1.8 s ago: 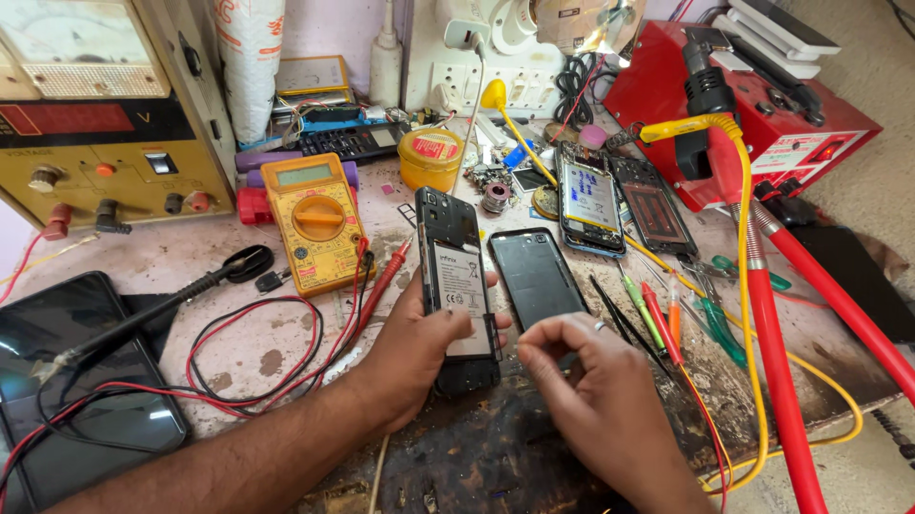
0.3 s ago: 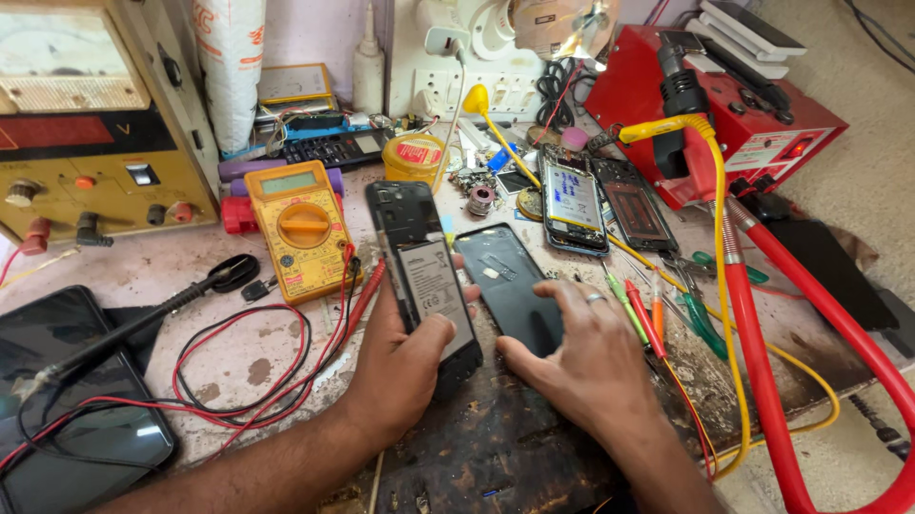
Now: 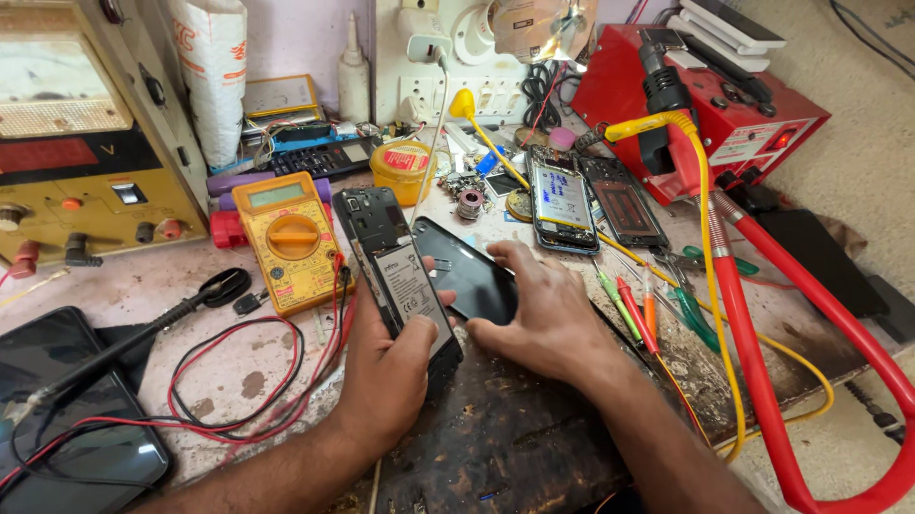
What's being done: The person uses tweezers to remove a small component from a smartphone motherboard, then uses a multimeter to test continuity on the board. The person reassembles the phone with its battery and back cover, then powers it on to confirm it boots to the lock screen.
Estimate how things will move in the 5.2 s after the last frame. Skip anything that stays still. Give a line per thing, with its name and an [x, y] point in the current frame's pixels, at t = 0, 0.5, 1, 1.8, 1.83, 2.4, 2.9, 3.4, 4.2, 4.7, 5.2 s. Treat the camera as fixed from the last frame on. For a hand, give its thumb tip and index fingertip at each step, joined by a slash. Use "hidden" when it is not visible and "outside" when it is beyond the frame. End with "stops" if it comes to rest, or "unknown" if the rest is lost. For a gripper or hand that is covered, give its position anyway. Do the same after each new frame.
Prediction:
black Infinix smartphone: [399, 281] [424, 292] [472, 308] [509, 357] [508, 359] [497, 331] [470, 306] [481, 301] [510, 292] [520, 307] [520, 310]
black phone back cover: [466, 274] [460, 242] [424, 235] stops
left hand: [420, 324]/[414, 261] [430, 322]/[440, 265] [461, 332]/[474, 275] [479, 319]/[478, 308] [479, 322]/[478, 313] [378, 249]/[456, 281] [445, 258]/[442, 244] [492, 227]/[458, 222] [494, 247]/[505, 177] [534, 228]/[511, 205] [556, 240]/[524, 216]
right hand: [474, 326]/[496, 245] [479, 282]/[454, 199] [529, 318]/[516, 285] [568, 355]/[559, 325] [566, 356]/[557, 325] [511, 396]/[514, 315] [509, 344]/[485, 311] [516, 322]/[491, 299] [500, 351]/[530, 297] [566, 315]/[529, 301] [566, 313]/[558, 297]

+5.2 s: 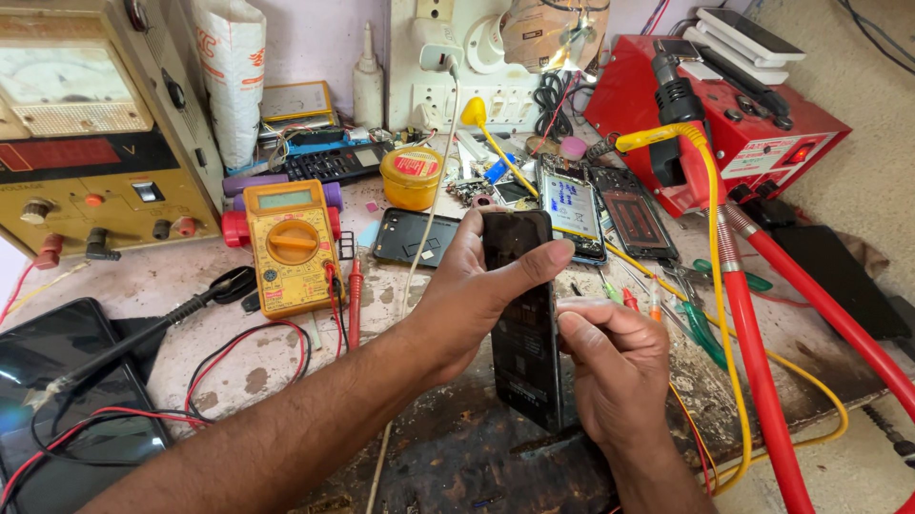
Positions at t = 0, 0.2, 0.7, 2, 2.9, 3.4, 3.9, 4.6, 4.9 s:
black Infinix smartphone: [525, 320] [522, 318] [524, 320] [534, 276] [523, 284] [527, 288] [519, 285] stops
left hand: [561, 250]/[531, 225] [560, 252]/[531, 223] [563, 253]/[531, 220] [476, 226]/[568, 252] [455, 239]/[546, 256] [459, 240]/[556, 267] [451, 235]/[549, 266] [445, 229]/[542, 255] [446, 228]/[545, 257]
right hand: [572, 324]/[564, 308] [571, 323]/[566, 309] [573, 316]/[567, 312] [591, 286]/[556, 277] [543, 308]/[534, 275] [533, 305]/[534, 277] [521, 333]/[527, 279] [513, 371]/[526, 268] [520, 364]/[525, 272]

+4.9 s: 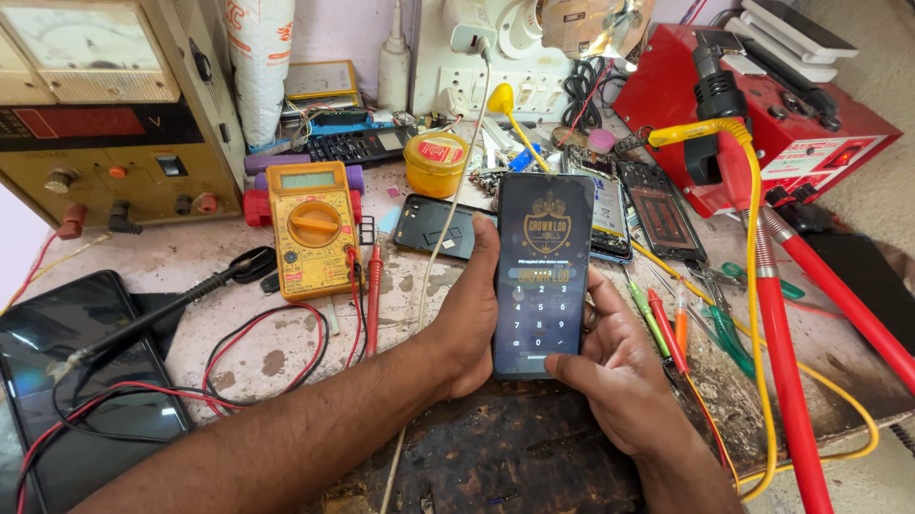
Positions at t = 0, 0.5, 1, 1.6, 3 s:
left hand: [476, 217]/[575, 252] [475, 216]/[572, 243] [476, 217]/[575, 236] [475, 219]/[570, 236] [460, 216]/[551, 228]
right hand: [545, 360]/[553, 266] [551, 354]/[556, 265] [518, 341]/[539, 276] [551, 319]/[570, 267] [548, 356]/[523, 323]

